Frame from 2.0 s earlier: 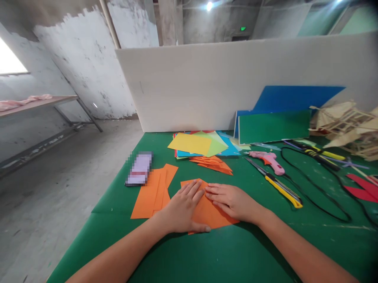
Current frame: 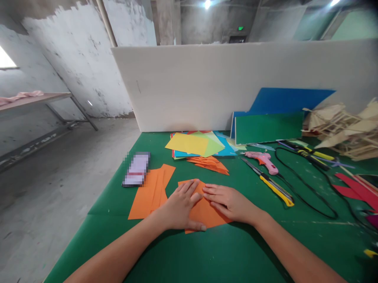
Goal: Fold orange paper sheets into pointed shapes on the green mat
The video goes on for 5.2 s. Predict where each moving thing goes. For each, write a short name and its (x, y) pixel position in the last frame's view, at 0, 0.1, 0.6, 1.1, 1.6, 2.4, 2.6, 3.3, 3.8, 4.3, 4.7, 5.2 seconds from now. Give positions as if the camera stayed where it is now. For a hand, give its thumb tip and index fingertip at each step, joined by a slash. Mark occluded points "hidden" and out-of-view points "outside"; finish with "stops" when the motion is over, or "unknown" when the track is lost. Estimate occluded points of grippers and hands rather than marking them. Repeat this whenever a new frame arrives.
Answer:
left hand: (208, 234)/(205, 195) (209, 233)/(206, 194) (210, 228)/(206, 196) (210, 229)/(205, 193) (209, 230)/(202, 200) (209, 227)/(202, 201) (209, 227)/(202, 201) (208, 227)/(203, 203) (194, 194)/(189, 178) (187, 191)/(189, 177) (188, 187)/(188, 181) (188, 192)/(193, 194)
right hand: (214, 202)/(202, 198) (213, 201)/(202, 198) (210, 195)/(204, 196) (207, 191)/(203, 191) (222, 195)/(230, 202) (218, 189)/(214, 191) (214, 192)/(206, 187) (211, 191)/(200, 183) (206, 191)/(198, 182) (205, 195)/(200, 186) (205, 201)/(200, 189) (206, 198)/(199, 193)

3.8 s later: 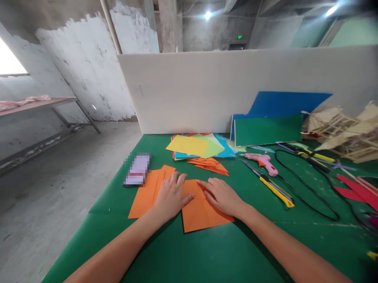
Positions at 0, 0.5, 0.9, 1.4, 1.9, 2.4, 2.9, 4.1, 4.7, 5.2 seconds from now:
left hand: (194, 194)/(189, 178) (187, 191)/(188, 177) (188, 187)/(187, 181) (188, 192)/(192, 194) (191, 198)/(194, 201) (195, 202)/(200, 202) (195, 204)/(202, 202) (196, 204)/(201, 206) (196, 206)/(200, 205) (198, 212)/(199, 204)
right hand: (206, 192)/(198, 182) (205, 196)/(200, 186) (204, 201)/(199, 189) (205, 198)/(199, 193) (207, 198)/(197, 192) (208, 199)/(200, 198) (209, 202)/(199, 198) (208, 207)/(199, 201) stops

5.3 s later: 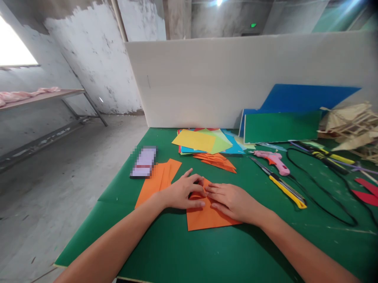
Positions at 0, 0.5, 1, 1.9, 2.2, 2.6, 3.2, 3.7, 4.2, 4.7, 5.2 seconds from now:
left hand: (204, 203)/(205, 199) (201, 192)/(201, 195) (198, 197)/(195, 198) (202, 186)/(199, 187) (204, 179)/(201, 183) (204, 179)/(200, 183) (193, 199)/(188, 200) (200, 185)/(203, 185) (198, 187)/(207, 181) (200, 185)/(205, 181) (199, 190)/(208, 186)
right hand: (213, 205)/(204, 196) (213, 203)/(204, 196) (213, 202)/(204, 196) (213, 203)/(203, 196) (213, 202)/(204, 196) (214, 202)/(203, 196) (214, 203)/(204, 196) (211, 200)/(205, 196) (213, 199)/(207, 199) (213, 198)/(207, 188) (221, 181)/(216, 177)

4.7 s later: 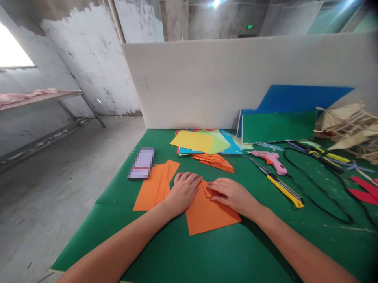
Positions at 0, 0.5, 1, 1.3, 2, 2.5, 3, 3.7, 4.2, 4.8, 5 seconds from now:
left hand: (198, 186)/(203, 182) (197, 191)/(207, 186) (195, 193)/(207, 185) (195, 193)/(208, 185) (195, 193)/(207, 185) (197, 198)/(210, 183) (197, 194)/(209, 184) (197, 193)/(208, 183) stops
right hand: (211, 198)/(206, 189) (219, 181)/(214, 177) (218, 185)/(212, 185) (220, 184)/(213, 186) (221, 185)/(212, 186) (221, 185)/(212, 186) (221, 185)/(212, 187) (223, 183)/(216, 186) (215, 183)/(205, 181) (224, 183)/(211, 184) (230, 184)/(220, 188)

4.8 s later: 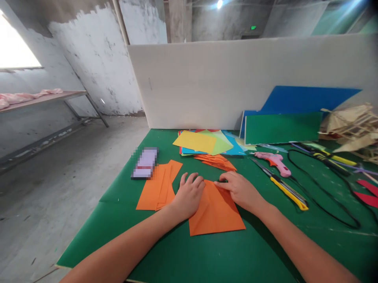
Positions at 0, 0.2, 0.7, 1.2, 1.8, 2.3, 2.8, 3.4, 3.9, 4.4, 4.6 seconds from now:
left hand: (196, 192)/(205, 187) (197, 193)/(207, 188) (197, 192)/(210, 183) (196, 190)/(206, 183) (197, 191)/(208, 181) (197, 190)/(208, 181) (196, 190)/(206, 181) (197, 190)/(209, 181) (200, 190)/(207, 189) (206, 198)/(207, 183) (195, 187)/(198, 178)
right hand: (227, 184)/(214, 185) (233, 185)/(223, 189) (216, 192)/(213, 184) (219, 188)/(214, 187) (219, 188)/(215, 189) (219, 188)/(214, 187) (217, 188)/(215, 189) (217, 186)/(219, 186) (215, 191)/(215, 193) (218, 189)/(207, 183) (218, 189)/(207, 181)

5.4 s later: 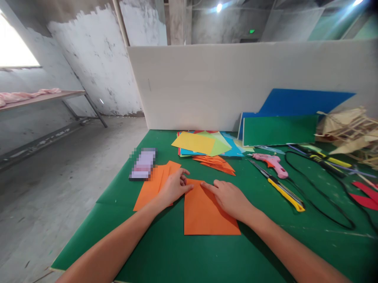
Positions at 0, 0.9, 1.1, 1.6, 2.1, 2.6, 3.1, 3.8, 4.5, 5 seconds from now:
left hand: (193, 186)/(189, 177) (192, 190)/(195, 194) (192, 191)/(194, 195) (191, 191)/(192, 195) (190, 189)/(190, 197) (190, 189)/(190, 197) (192, 190)/(192, 197) (192, 190)/(191, 197) (189, 191)/(186, 198) (191, 193)/(183, 195)

